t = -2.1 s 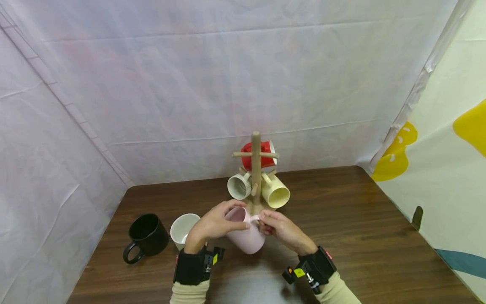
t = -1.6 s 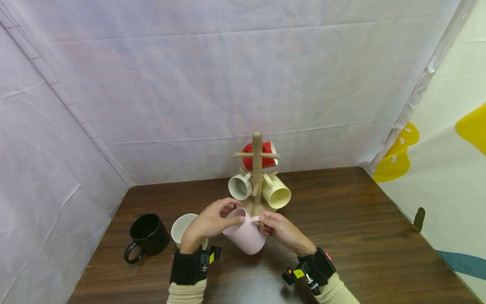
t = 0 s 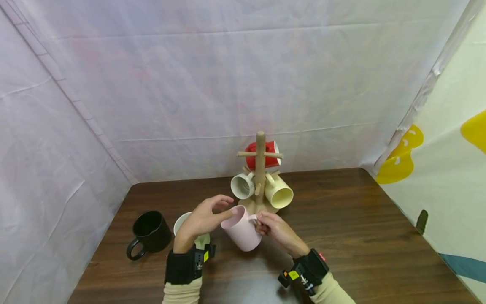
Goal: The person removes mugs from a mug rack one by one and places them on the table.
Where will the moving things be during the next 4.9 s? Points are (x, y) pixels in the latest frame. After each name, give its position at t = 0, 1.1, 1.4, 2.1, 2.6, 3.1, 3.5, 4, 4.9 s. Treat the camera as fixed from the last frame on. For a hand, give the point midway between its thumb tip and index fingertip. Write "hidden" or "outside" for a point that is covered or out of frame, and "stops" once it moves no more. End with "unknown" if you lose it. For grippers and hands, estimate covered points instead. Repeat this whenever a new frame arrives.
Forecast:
pink mug: (241, 229) (240, 227) (238, 227) (234, 228) (231, 227) (228, 224) stops
left hand: (233, 206) (229, 209) (227, 209) stops
right hand: (257, 218) (255, 218) (252, 218) (248, 220) (245, 220) (241, 218) (239, 220) (240, 220) (241, 224)

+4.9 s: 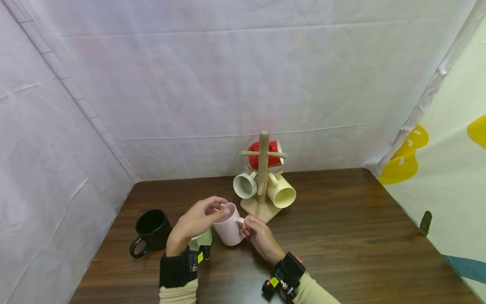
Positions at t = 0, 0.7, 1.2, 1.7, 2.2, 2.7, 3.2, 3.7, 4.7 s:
right hand: (244, 223) (245, 228) (246, 231) (245, 233) (245, 234) (245, 236) (245, 237) (244, 239) (242, 240)

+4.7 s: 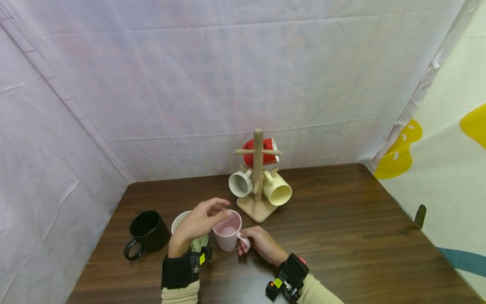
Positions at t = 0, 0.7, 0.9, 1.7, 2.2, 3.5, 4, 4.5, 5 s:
left hand: (228, 208) (228, 208) (229, 208) (232, 208) (234, 209) (249, 208) (259, 209) (265, 211) (266, 211)
right hand: (239, 239) (239, 239) (238, 238) (238, 239) (244, 233) (283, 196) (283, 191) (277, 190) (274, 189)

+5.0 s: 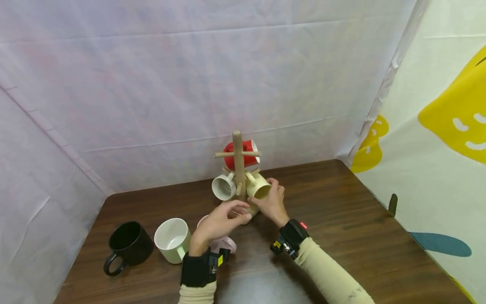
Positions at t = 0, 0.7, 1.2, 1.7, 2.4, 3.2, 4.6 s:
pale yellow mug: (258, 187) (257, 186) (258, 185) (259, 185) (263, 183) (278, 184) (279, 196)
right hand: (257, 189) (256, 188) (257, 186) (258, 185) (265, 182) (280, 180) (281, 188)

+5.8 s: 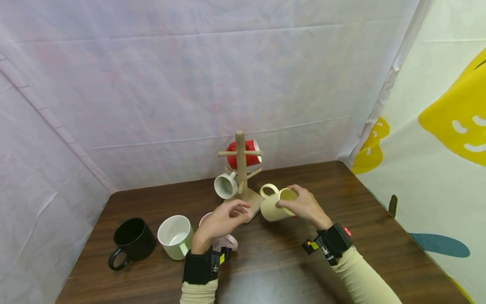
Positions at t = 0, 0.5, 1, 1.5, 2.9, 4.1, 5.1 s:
pale yellow mug: (278, 205) (278, 212) (280, 216) (279, 220) (280, 230) stops
left hand: (249, 211) (251, 210) (251, 209) (252, 209) (260, 215) (263, 223) (260, 225)
right hand: (279, 196) (277, 202) (277, 206) (275, 211) (274, 223) (273, 225) (271, 226)

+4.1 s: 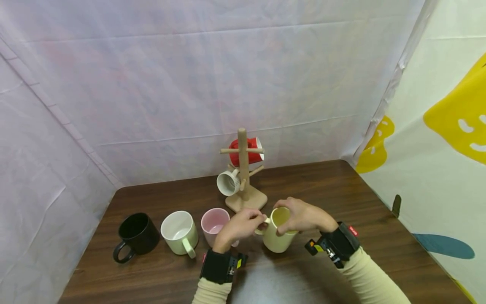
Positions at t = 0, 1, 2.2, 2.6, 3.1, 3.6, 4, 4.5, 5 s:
pale yellow mug: (279, 231) (279, 230) (271, 222) stops
left hand: (264, 220) (261, 223) (255, 219) stops
right hand: (274, 223) (271, 223) (272, 202) stops

